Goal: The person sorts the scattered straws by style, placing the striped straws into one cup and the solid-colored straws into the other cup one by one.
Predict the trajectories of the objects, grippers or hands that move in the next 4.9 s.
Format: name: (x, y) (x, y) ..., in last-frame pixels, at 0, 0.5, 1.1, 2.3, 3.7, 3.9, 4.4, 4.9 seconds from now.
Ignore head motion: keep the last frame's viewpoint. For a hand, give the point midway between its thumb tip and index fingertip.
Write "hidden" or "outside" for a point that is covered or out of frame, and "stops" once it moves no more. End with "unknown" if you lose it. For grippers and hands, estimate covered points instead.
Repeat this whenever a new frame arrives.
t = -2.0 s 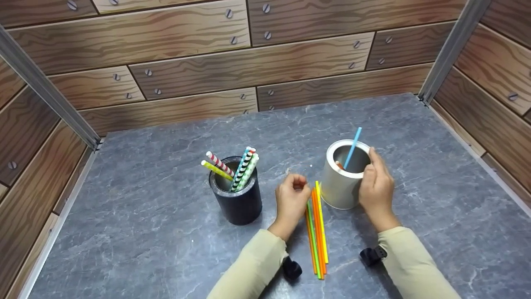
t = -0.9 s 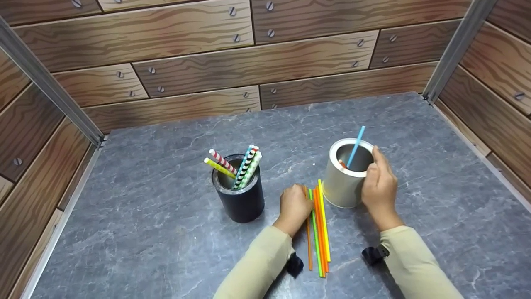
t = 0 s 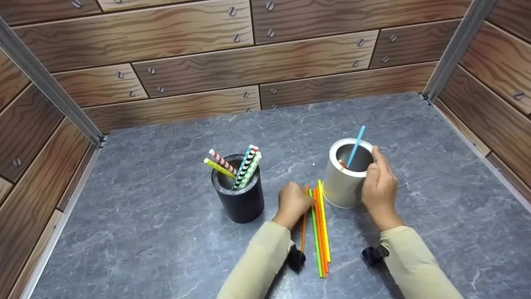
orange straw: (304, 225) (302, 224) (301, 221) (305, 196) (304, 152) (308, 152) (318, 158) (327, 159)
left hand: (314, 203) (310, 199) (307, 196) (299, 170) (292, 152) (298, 153) (311, 159) (320, 162)

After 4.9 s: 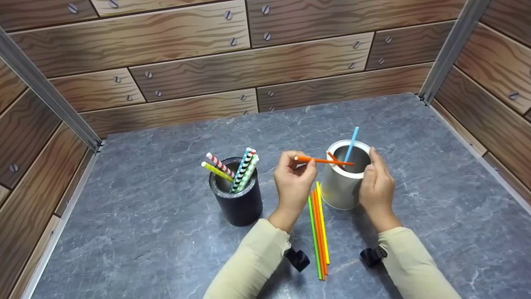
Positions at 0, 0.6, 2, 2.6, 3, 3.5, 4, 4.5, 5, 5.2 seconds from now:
orange straw: (324, 161) (332, 161) (345, 168) stops
left hand: (317, 164) (327, 165) (318, 179) (317, 196) (317, 204) stops

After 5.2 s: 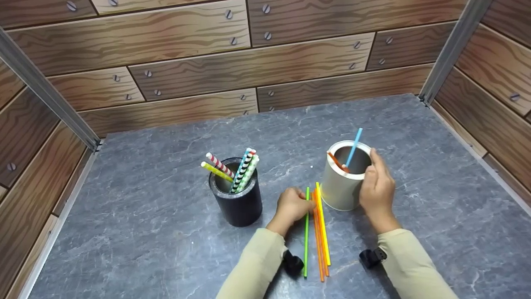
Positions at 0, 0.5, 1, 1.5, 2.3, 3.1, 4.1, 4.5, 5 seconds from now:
green straw: (307, 232) (306, 229) (307, 222) (310, 214) (303, 185) (301, 168) (313, 163) (317, 163) (327, 165)
left hand: (316, 206) (311, 203) (308, 196) (306, 186) (296, 168) (290, 165) (307, 167) (311, 169) (321, 169)

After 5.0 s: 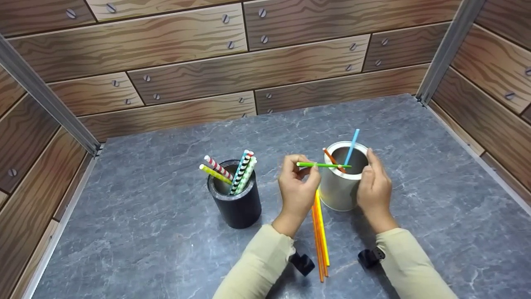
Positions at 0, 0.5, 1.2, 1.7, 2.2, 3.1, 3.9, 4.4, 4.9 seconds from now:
green straw: (324, 165) (332, 166) (340, 166) stops
left hand: (318, 170) (323, 171) (324, 174) (316, 185) (317, 199) (320, 212) stops

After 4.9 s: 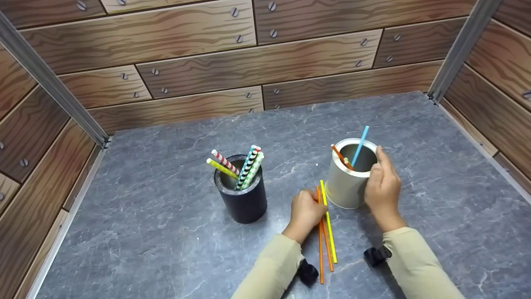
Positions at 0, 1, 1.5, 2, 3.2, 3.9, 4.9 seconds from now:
orange straw: (320, 237) (315, 226) (318, 213) (316, 196) (309, 163) (323, 163) (343, 163)
left hand: (327, 210) (318, 195) (314, 181) (312, 168) (296, 161) (314, 164) (338, 166)

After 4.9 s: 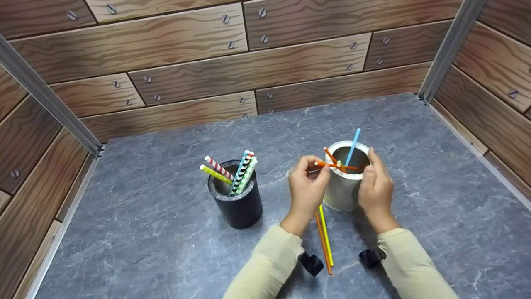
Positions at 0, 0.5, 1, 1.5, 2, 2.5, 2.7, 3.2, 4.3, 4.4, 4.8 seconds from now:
orange straw: (321, 232) (321, 232) (321, 232) (321, 232) (321, 231) (316, 231) (314, 231) (311, 230) (306, 226) (307, 225) (308, 220)
left hand: (331, 169) (330, 173) (320, 186) (321, 202) (321, 206) (323, 210) (324, 209) (323, 207) (314, 199) (312, 198) (310, 192)

